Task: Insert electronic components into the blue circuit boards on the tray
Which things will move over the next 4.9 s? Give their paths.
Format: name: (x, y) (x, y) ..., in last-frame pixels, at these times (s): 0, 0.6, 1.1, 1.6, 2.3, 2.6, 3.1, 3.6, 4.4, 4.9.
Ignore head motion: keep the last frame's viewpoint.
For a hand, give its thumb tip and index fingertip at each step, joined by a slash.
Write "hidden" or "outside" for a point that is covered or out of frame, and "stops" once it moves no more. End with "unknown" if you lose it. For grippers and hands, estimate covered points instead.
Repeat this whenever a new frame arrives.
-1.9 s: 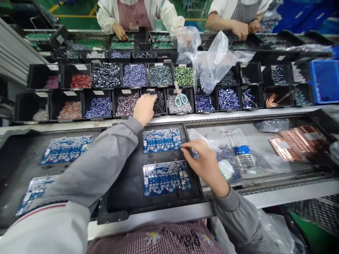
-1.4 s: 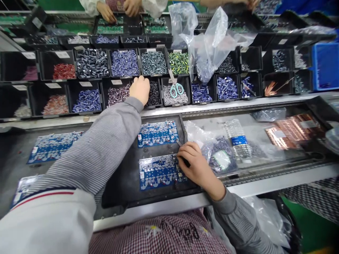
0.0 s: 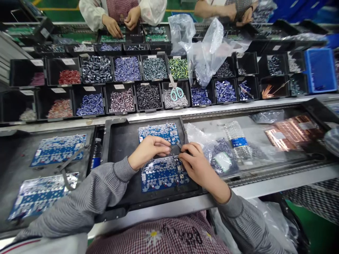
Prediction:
large black capacitors: hidden hidden hidden hidden hidden hidden hidden (94, 50) (170, 155) (168, 162)
left hand: (171, 150)/(172, 147) (169, 151)/(172, 150) (157, 103)/(160, 102) (139, 62)/(139, 64) (164, 123)/(167, 118) (122, 71)/(126, 66) unknown
right hand: (183, 158)/(177, 160) (182, 159)/(174, 160) (176, 126)/(173, 129) (173, 123)/(172, 128) (171, 124)/(167, 123) (178, 129)/(174, 128) (184, 144)/(180, 143) (174, 143)/(165, 144) (177, 157)/(170, 155) (180, 155)/(175, 158)

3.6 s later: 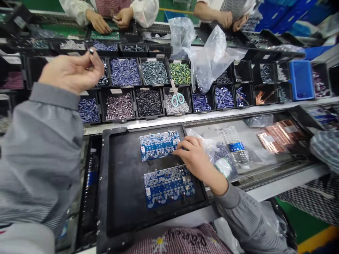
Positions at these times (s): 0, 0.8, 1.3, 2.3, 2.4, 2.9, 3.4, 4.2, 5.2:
large black capacitors: (92, 52) (179, 169) (177, 176) (177, 185) (177, 186) (174, 183) (173, 183) (144, 188) (143, 182)
left hand: (91, 61)/(105, 62) (182, 169)/(184, 171) (181, 173)/(178, 180) (181, 185)/(179, 184) (181, 187)/(178, 189) (178, 185)/(178, 184) (176, 186)/(177, 184) (148, 186)/(149, 191) (146, 185)/(152, 171)
right hand: (180, 154)/(171, 155) (187, 171)/(180, 170) (188, 167)/(182, 169) (192, 173)/(189, 174) (191, 172)/(188, 175) (189, 172)/(187, 174) (189, 171)/(188, 170) (151, 205)/(147, 207) (149, 187)/(140, 186)

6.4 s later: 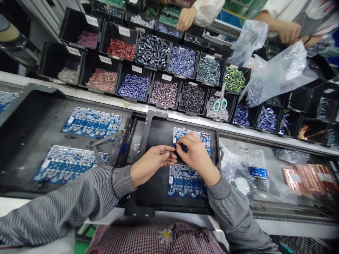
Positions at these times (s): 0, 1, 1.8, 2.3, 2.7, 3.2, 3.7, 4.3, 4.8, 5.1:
black tray with two blue circuit boards: (180, 162) (180, 162) (180, 162) (179, 167) (292, 180) stops
black tray with two blue circuit boards: (63, 143) (63, 143) (63, 143) (63, 143) (105, 150) (156, 159) (173, 164) stops
small red components: hidden hidden hidden (108, 72) (134, 117) (179, 193) (195, 166) (181, 167) (174, 166) (170, 162)
left hand: (172, 154)/(177, 151) (166, 118)/(168, 113) (116, 75)/(108, 69) (112, 71)/(111, 70) unknown
right hand: (179, 144)/(177, 147) (208, 141)/(206, 140) (214, 136)/(211, 138) (136, 204)/(135, 190) (205, 182)/(200, 180) (192, 178)/(195, 175) (210, 172)/(202, 166) (195, 165)/(190, 163) (183, 172)/(180, 173) (177, 166)/(172, 170)

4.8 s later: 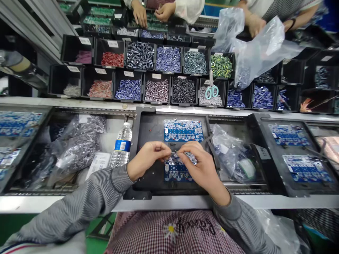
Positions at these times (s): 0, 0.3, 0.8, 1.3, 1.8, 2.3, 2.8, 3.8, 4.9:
small blue capacitors: hidden hidden hidden hidden (130, 78) (165, 129) (180, 172) (180, 172) (192, 172)
left hand: (173, 151)/(170, 154) (169, 148)/(168, 149) (169, 146)/(167, 147) (135, 88)/(136, 78) (133, 79)/(134, 79) (165, 129)/(169, 126) (183, 172)/(183, 176) (180, 173)/(185, 173) (193, 173)/(197, 176)
right hand: (180, 154)/(176, 156) (175, 153)/(171, 157) (174, 154)/(169, 156) (173, 116)/(172, 120) (173, 119)/(172, 124) (193, 151)/(187, 149) (186, 177)/(181, 175) (191, 179)/(186, 180) (204, 181)/(198, 179)

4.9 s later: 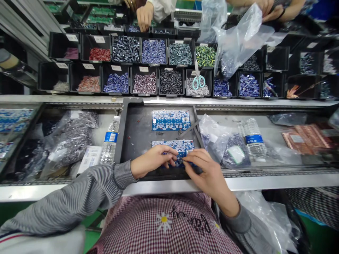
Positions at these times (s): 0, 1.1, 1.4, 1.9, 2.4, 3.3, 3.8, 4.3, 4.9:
small blue capacitors: (175, 156) (173, 152) (159, 135) (154, 129) (161, 133) (161, 126) (163, 124) (162, 128) (164, 124)
left hand: (175, 158)/(180, 159) (174, 152)/(176, 156) (157, 136)/(163, 135) (153, 130)/(156, 131) (159, 135)/(164, 131) (160, 126)/(163, 127) (163, 126)/(165, 126) (163, 127)/(164, 132) (164, 130)/(166, 128)
right hand: (186, 163)/(180, 162) (182, 158)/(173, 152) (164, 124)/(160, 127) (162, 125)/(156, 127) (173, 123)/(171, 126) (172, 122)/(169, 126) (171, 124)/(167, 127) (173, 124)/(171, 127) (169, 125)/(164, 125)

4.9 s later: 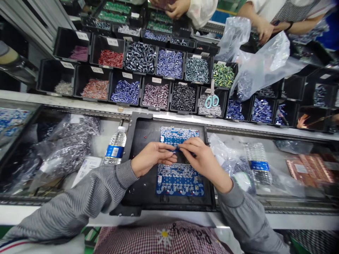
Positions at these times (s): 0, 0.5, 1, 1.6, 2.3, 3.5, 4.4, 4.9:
small blue capacitors: (176, 148) (196, 138) hidden hidden hidden hidden hidden hidden
small brown capacitors: hidden hidden (157, 85) (190, 139) (188, 133) (189, 130) (194, 132) (202, 165)
left hand: (176, 156)/(178, 152) (154, 96)/(155, 93) (157, 85)/(160, 85) (191, 141)/(194, 140) (184, 136)/(191, 135) (186, 132)/(191, 131) (190, 131)/(192, 129) (163, 95)/(163, 92)
right hand: (183, 150)/(176, 149) (198, 141)/(194, 139) (194, 147)/(191, 149) (195, 147)/(189, 147) (197, 131)/(193, 131) (198, 130)/(195, 133) (199, 137)/(193, 137) (203, 167)/(199, 168)

